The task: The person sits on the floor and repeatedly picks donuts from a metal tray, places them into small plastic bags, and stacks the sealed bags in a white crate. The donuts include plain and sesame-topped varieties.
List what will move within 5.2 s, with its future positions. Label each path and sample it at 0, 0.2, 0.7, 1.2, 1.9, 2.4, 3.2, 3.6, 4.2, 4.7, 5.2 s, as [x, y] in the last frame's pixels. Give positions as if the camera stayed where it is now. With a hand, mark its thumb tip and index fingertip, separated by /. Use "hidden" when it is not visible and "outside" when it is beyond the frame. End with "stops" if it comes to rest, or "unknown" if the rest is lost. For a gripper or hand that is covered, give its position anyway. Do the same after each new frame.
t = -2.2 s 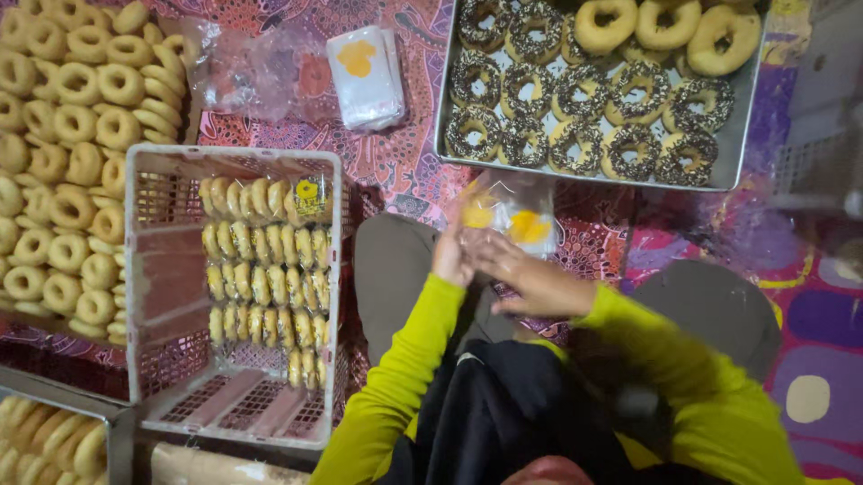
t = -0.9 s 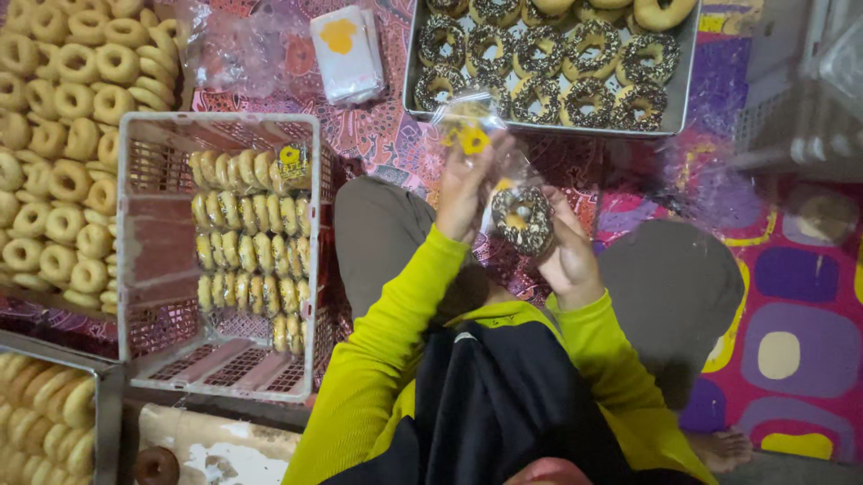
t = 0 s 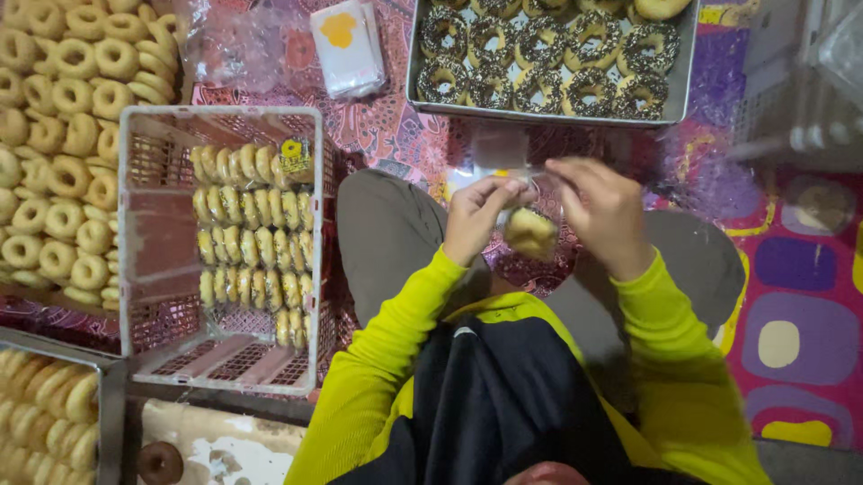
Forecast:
chocolate sprinkle donut: [530, 233] [536, 261] [489, 280] [433, 250] [573, 168] stops
clear bag with yellow logo: [529, 222] [536, 258] [488, 275] [433, 249] [573, 168] stops
chocolate sprinkle donut: hidden hidden hidden hidden hidden hidden hidden [528, 195] [531, 217] [485, 211] [447, 206]
clear bag with yellow logo: hidden hidden hidden hidden [469, 226] [490, 233] [433, 123] [512, 136] [527, 217] [483, 211] [447, 206]
left hand: [515, 187]/[526, 180] [524, 235]/[531, 222] [468, 230]/[487, 228] [419, 270]/[415, 259] [463, 212]/[450, 190] [487, 192]/[511, 193] [409, 118]/[447, 114] [485, 125]/[510, 114] [519, 198]/[527, 179] [529, 298]/[545, 294] [425, 229]/[422, 228]
right hand: [555, 189]/[546, 173] [557, 213]/[557, 199] [498, 247]/[494, 245] [453, 258]/[455, 243] [484, 212]/[484, 203] [493, 235]/[494, 218] outside [559, 190]/[538, 171] [557, 204]/[555, 192] [558, 284]/[553, 258] [477, 217]/[470, 213]

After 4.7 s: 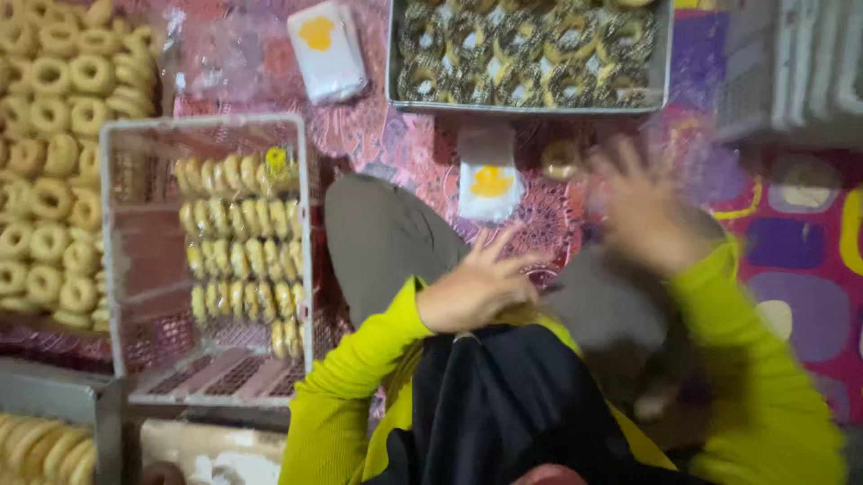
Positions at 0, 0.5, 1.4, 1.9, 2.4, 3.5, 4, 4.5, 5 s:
chocolate sprinkle donut: [468, 195] [431, 192] [567, 144] [567, 144] [567, 144] [567, 144] [567, 144] [567, 144] hidden
clear bag with yellow logo: [467, 195] [431, 192] [567, 144] [567, 144] [567, 144] [567, 144] [567, 144] [567, 144] hidden
chocolate sprinkle donut: hidden hidden hidden hidden outside [514, 237] [524, 283] [390, 234] [558, 160]
clear bag with yellow logo: hidden hidden [493, 183] [428, 162] [449, 144] [514, 229] [524, 283] [390, 234] [558, 160]
left hand: [517, 280]/[533, 275] [412, 215]/[408, 214] [479, 188]/[465, 134] [401, 153]/[427, 146] [413, 126]/[436, 114] [492, 186]/[511, 181] [497, 235]/[533, 228] [381, 253]/[378, 248] [550, 145]/[546, 145]
right hand: [546, 265]/[541, 239] [463, 201]/[457, 197] [482, 149]/[487, 145] [502, 133]/[502, 110] outside [537, 198]/[529, 179] [523, 289]/[510, 265] [423, 226]/[420, 218] [570, 149]/[575, 143]

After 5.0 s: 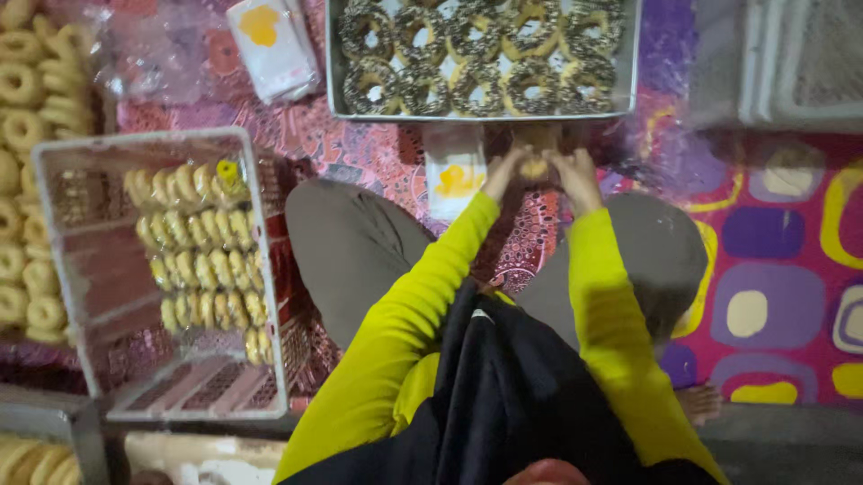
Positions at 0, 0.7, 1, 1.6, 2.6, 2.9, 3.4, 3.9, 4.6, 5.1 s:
chocolate sprinkle donut: [535, 167] [219, 360] [255, 339] [226, 347] stops
clear bag with yellow logo: [535, 167] [219, 360] [255, 339] [226, 347] stops
chocolate sprinkle donut: hidden hidden hidden hidden outside outside outside [479, 191] [519, 305] [470, 326]
clear bag with yellow logo: hidden hidden hidden [467, 190] [473, 199] [454, 165] [410, 139] [444, 174] [517, 323] [465, 335]
left hand: [528, 151]/[525, 147] [238, 367]/[167, 347] [266, 327]/[215, 327] [335, 255]/[313, 225] [464, 208]/[445, 175] [439, 185]/[417, 168] [387, 136]/[423, 125] [454, 163]/[453, 142] [503, 267]/[513, 253] [436, 264]/[467, 259]
right hand: [548, 154]/[554, 147] [525, 212]/[519, 202] [612, 210]/[607, 191] [579, 182]/[586, 180] [459, 164]/[463, 159] [461, 216]/[440, 186] outside [486, 228]/[547, 133] [536, 263]/[532, 241] [468, 294]/[465, 283]

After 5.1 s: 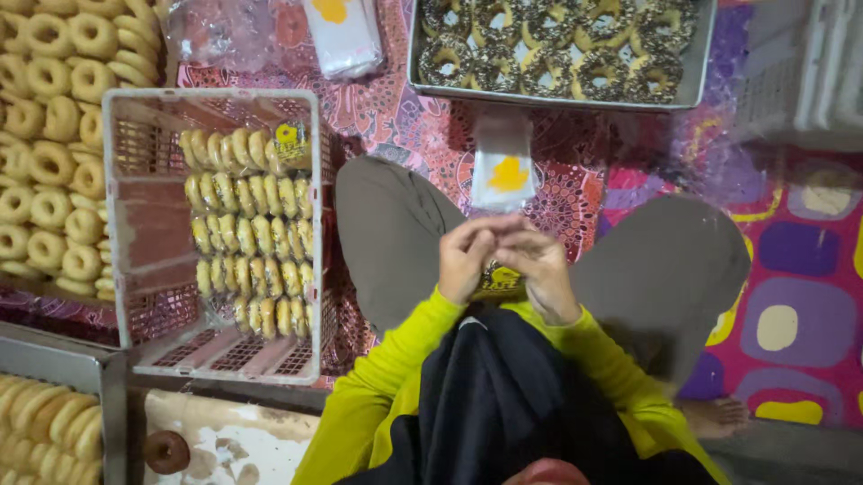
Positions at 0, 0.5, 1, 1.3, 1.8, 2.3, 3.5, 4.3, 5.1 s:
chocolate sprinkle donut: [502, 276] [419, 242] [568, 172] [568, 172] [568, 172] [568, 172] [568, 172] [568, 172] hidden
clear bag with yellow logo: [502, 276] [418, 241] [568, 172] [568, 172] [568, 172] [568, 172] [568, 172] [568, 172] hidden
chocolate sprinkle donut: hidden hidden hidden [607, 2] [598, 1] [547, 149] [503, 295] [490, 283] [568, 152]
clear bag with yellow logo: hidden hidden [494, 191] [501, 187] [422, 101] [512, 89] [515, 300] [489, 279] [569, 150]
left hand: [475, 215]/[504, 213] [405, 261]/[402, 257] [486, 206]/[469, 164] [485, 198]/[462, 161] [389, 119]/[421, 113] [455, 111]/[481, 98] [499, 242]/[510, 238] [470, 232]/[484, 232] [490, 186]/[463, 149]
right hand: [500, 250]/[497, 241] [442, 247]/[448, 240] [521, 163]/[531, 147] [491, 160]/[490, 145] outside [539, 180]/[631, 102] [608, 229]/[616, 214] [504, 242]/[496, 243] [563, 157]/[580, 161]

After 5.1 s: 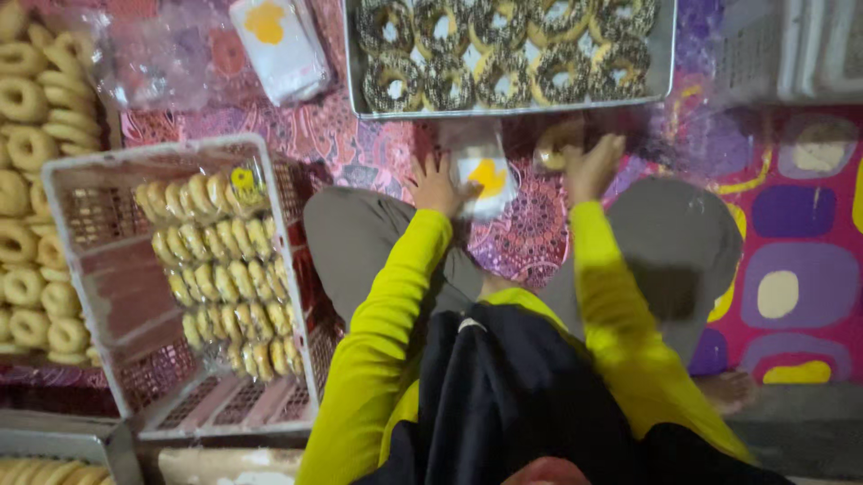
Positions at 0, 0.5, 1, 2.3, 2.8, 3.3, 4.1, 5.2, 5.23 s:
chocolate sprinkle donut: [558, 145] [568, 161] [568, 161] [568, 161] [568, 161] [568, 161] [418, 280] hidden hidden
clear bag with yellow logo: [558, 145] [568, 161] [568, 161] [568, 161] [568, 161] [568, 161] [418, 280] hidden hidden
chocolate sprinkle donut: hidden outside outside [545, 252] [523, 318] [375, 257] [426, 266] [213, 357] [213, 357]
clear bag with yellow logo: [481, 175] [485, 198] [381, 158] [547, 264] [525, 332] [375, 260] [425, 268] [213, 357] [213, 357]
left hand: [478, 187]/[444, 149] [473, 194]/[437, 147] [338, 145]/[363, 120] [526, 230]/[543, 222] [529, 338]/[555, 330] [363, 286]/[357, 280] [433, 292]/[391, 247] [448, 185]/[450, 173] [467, 184]/[462, 168]
right hand: [554, 143]/[573, 146] [481, 166]/[475, 154] outside [570, 253]/[559, 229] [527, 351]/[513, 314] [402, 261]/[402, 256] [491, 277]/[481, 245] [541, 183]/[547, 169] [539, 177]/[541, 164]

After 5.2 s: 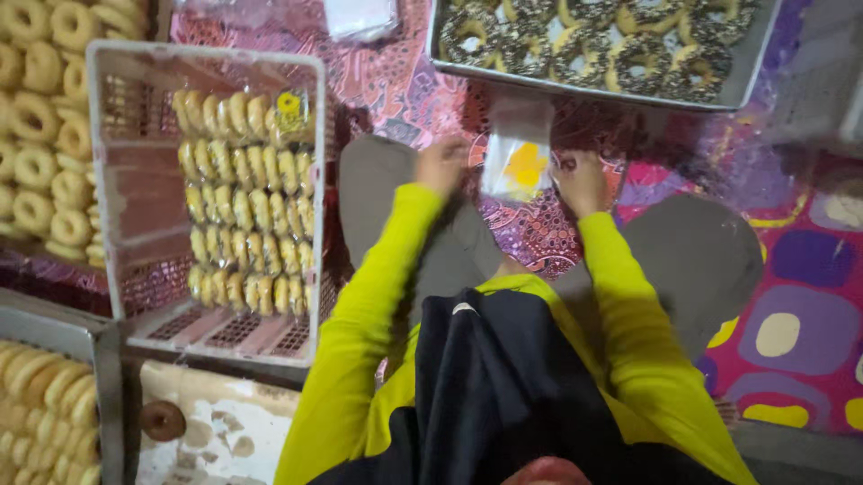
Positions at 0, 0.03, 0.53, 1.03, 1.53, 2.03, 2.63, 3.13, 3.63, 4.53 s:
chocolate sprinkle donut: hidden hidden outside outside [538, 196] [534, 195] [483, 210] [443, 221] [503, 183] [609, 132]
clear bag with yellow logo: [516, 162] [516, 162] [513, 169] [417, 137] [523, 135] [537, 185] [553, 310] [442, 224] [503, 183] [609, 132]
clear bag with yellow logo: hidden hidden hidden hidden hidden hidden [509, 164] [509, 164] [509, 164] [479, 162]
left hand: [463, 155]/[466, 145] [481, 158]/[478, 142] [505, 176]/[495, 127] [392, 118]/[415, 111] [481, 97]/[516, 93] [530, 183]/[533, 158] [546, 306]/[562, 298] [408, 232]/[414, 232] [456, 222]/[448, 197] [454, 144]/[475, 141]
right hand: [553, 170]/[561, 158] [551, 165]/[556, 152] [506, 162]/[520, 164] outside [581, 175]/[552, 149] [558, 212]/[569, 197] [576, 290]/[571, 267] [477, 218]/[471, 217] [520, 186]/[528, 170] [555, 156]/[544, 153]

